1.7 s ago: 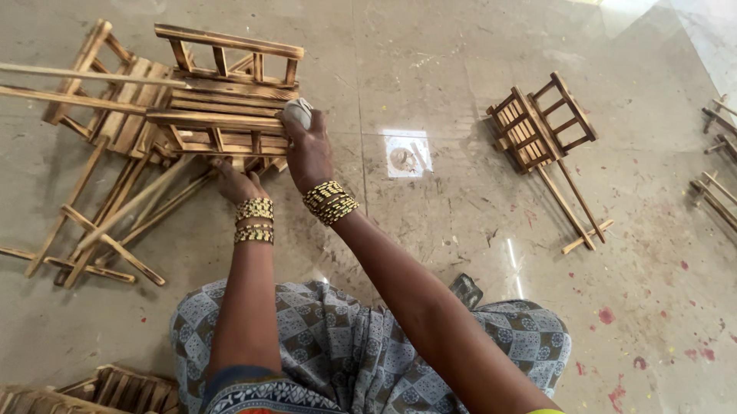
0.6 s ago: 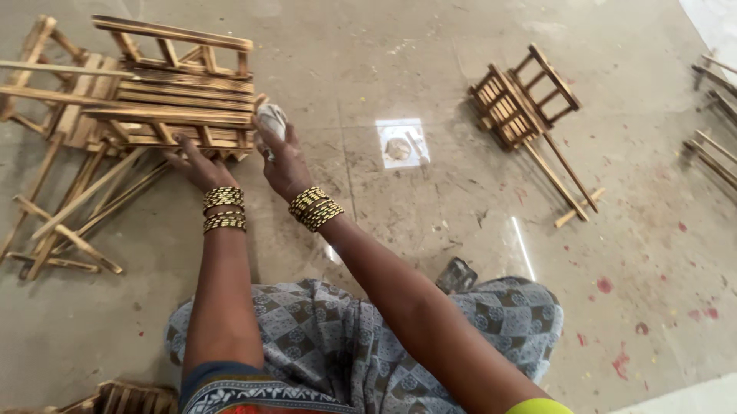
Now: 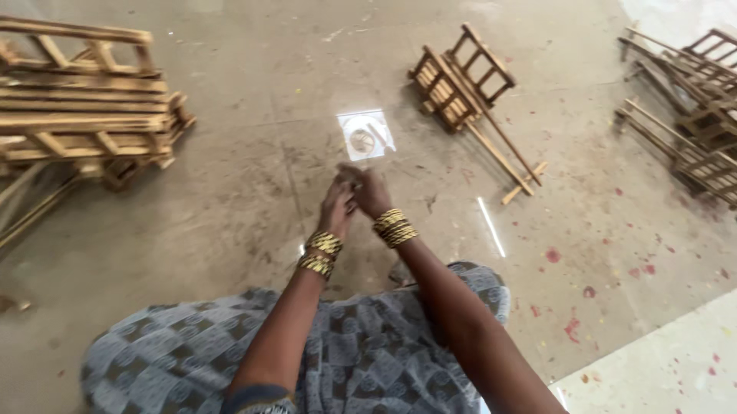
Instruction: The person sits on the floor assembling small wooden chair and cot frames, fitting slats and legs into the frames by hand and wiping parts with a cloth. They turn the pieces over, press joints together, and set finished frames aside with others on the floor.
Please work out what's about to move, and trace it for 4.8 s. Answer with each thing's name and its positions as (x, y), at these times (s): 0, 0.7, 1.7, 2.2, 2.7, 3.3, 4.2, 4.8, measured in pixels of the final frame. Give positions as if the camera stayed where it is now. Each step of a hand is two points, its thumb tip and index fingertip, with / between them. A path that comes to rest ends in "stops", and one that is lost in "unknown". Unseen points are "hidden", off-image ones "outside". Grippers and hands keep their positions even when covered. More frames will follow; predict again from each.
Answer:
wooden toy cart with railings and long shafts: (458, 87) (458, 87) (341, 160) (348, 186) (341, 196) (346, 217) (353, 213) (351, 212)
small grey-white wiping cloth: (349, 181) (467, 116) (407, 170) (388, 175) (377, 188) (308, 143) (388, 170) (386, 215)
left hand: (350, 171)/(352, 156) (464, 100)/(454, 86) (362, 193)/(346, 184) (338, 172)/(316, 151) (319, 166)/(303, 169) (279, 195)/(310, 208) (324, 192)/(322, 195) (316, 187)/(322, 196)
right hand: (348, 184)/(338, 163) (456, 109)/(458, 96) (400, 173)/(395, 168) (375, 186)/(370, 169) (376, 197)/(370, 178) (292, 142)/(289, 135) (384, 162)/(381, 148) (383, 220)/(382, 202)

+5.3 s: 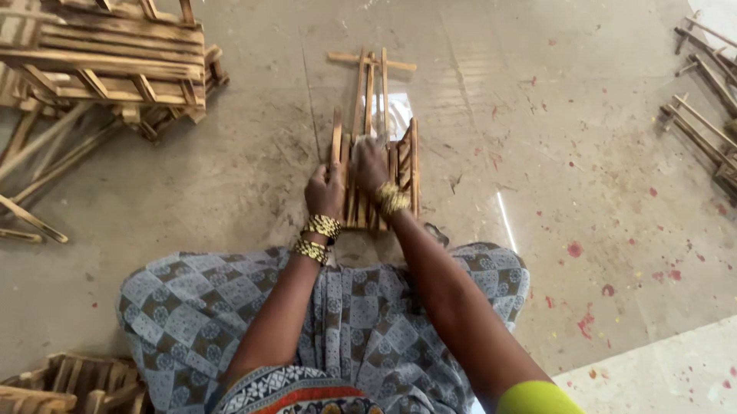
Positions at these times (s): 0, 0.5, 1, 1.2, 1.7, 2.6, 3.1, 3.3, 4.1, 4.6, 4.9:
wooden toy cart with railings and long shafts: (371, 182) (367, 179) (362, 174) (366, 172) (367, 168) (376, 167) (377, 175) (376, 172) (382, 143) (366, 150) (364, 155)
small grey-white wiping cloth: (360, 147) (342, 153) (344, 189) (358, 203) (361, 197) (370, 196) (369, 156) (355, 131) (382, 164) (392, 194) (404, 192)
left hand: (339, 150)/(337, 160) (334, 161)/(325, 168) (332, 155)/(326, 162) (345, 156)/(327, 165) (344, 158)/(335, 170) (355, 148)/(339, 153) (361, 157)/(346, 160) (361, 160)/(349, 161) (332, 140)/(323, 130) (343, 63)/outside outside
right hand: (350, 152)/(350, 134) (338, 154)/(334, 133) (335, 195)/(332, 179) (352, 206)/(353, 195) (356, 200)/(361, 186) (361, 203)/(366, 195) (371, 153)/(379, 125) (349, 122)/(348, 123) (369, 176)/(382, 159) (377, 202)/(387, 179) (392, 199)/(396, 179)

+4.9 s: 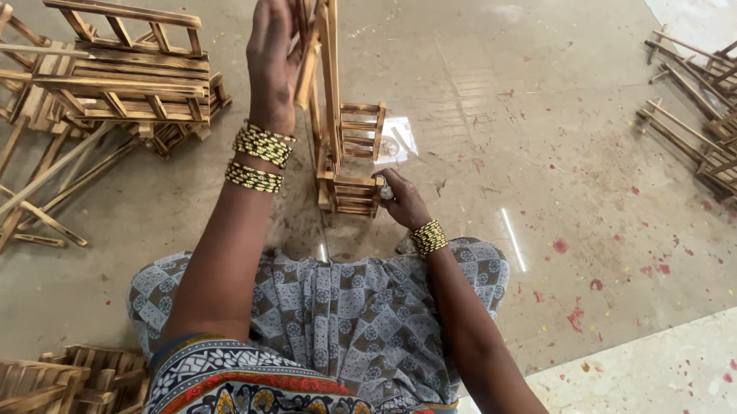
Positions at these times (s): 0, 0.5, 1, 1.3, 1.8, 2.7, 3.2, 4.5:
wooden toy cart with railings and long shafts: (342, 152) (340, 152) (323, 156) (320, 153) (311, 153) (307, 156) (313, 155) (321, 153)
small grey-white wiping cloth: (385, 190) (385, 189) (329, 69) (317, 149) (313, 141) (330, 121) (323, 111) (332, 22)
left hand: (285, 14)/outside (350, 17)/(336, 5) (345, 17)/(318, 18) (323, 18)/(293, 16) (315, 23)/(283, 12) (317, 29)/outside (327, 23)/(294, 11) (340, 39)/outside
right hand: (375, 196)/(377, 178) (382, 196)/(380, 176) (333, 92)/(336, 60) (324, 146)/(324, 123) (319, 134)/(321, 120) (320, 117)/(323, 105) (318, 117)/(325, 102) (341, 41)/(347, 12)

